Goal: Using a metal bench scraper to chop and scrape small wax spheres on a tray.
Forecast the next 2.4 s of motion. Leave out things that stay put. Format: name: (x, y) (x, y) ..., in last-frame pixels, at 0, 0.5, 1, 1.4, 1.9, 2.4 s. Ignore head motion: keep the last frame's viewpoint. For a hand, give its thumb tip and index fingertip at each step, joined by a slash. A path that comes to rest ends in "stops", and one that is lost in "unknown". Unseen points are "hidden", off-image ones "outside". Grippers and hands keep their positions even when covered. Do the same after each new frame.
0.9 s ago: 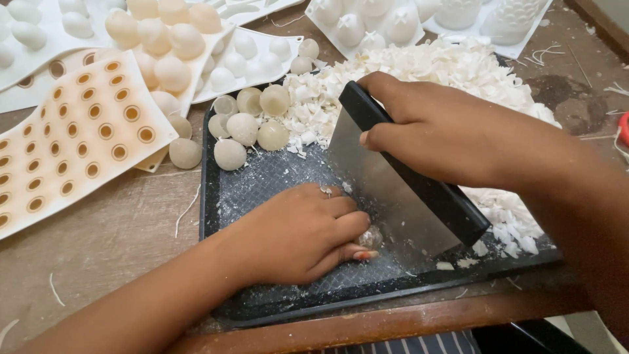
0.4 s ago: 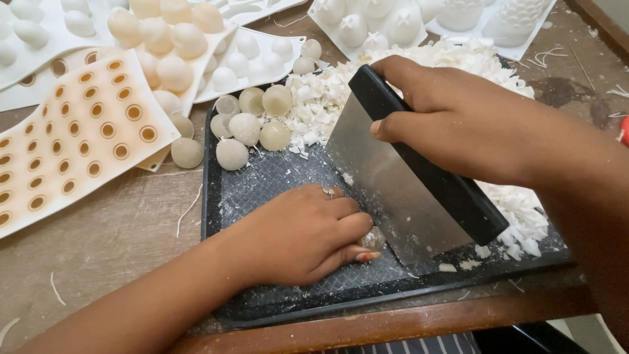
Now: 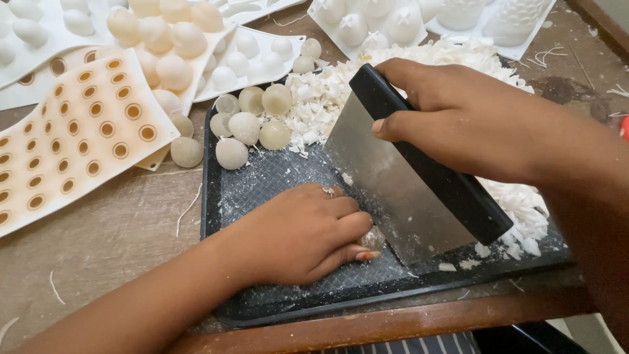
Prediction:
metal bench scraper with black handle: (409, 175) (413, 174) (404, 178) (391, 180) (366, 188) (353, 184)
right hand: (370, 125)/(386, 109) (377, 127)/(385, 101) (364, 140)/(348, 36) (373, 147)/(337, 49) (359, 150)/(325, 68) (347, 146)/(311, 68)

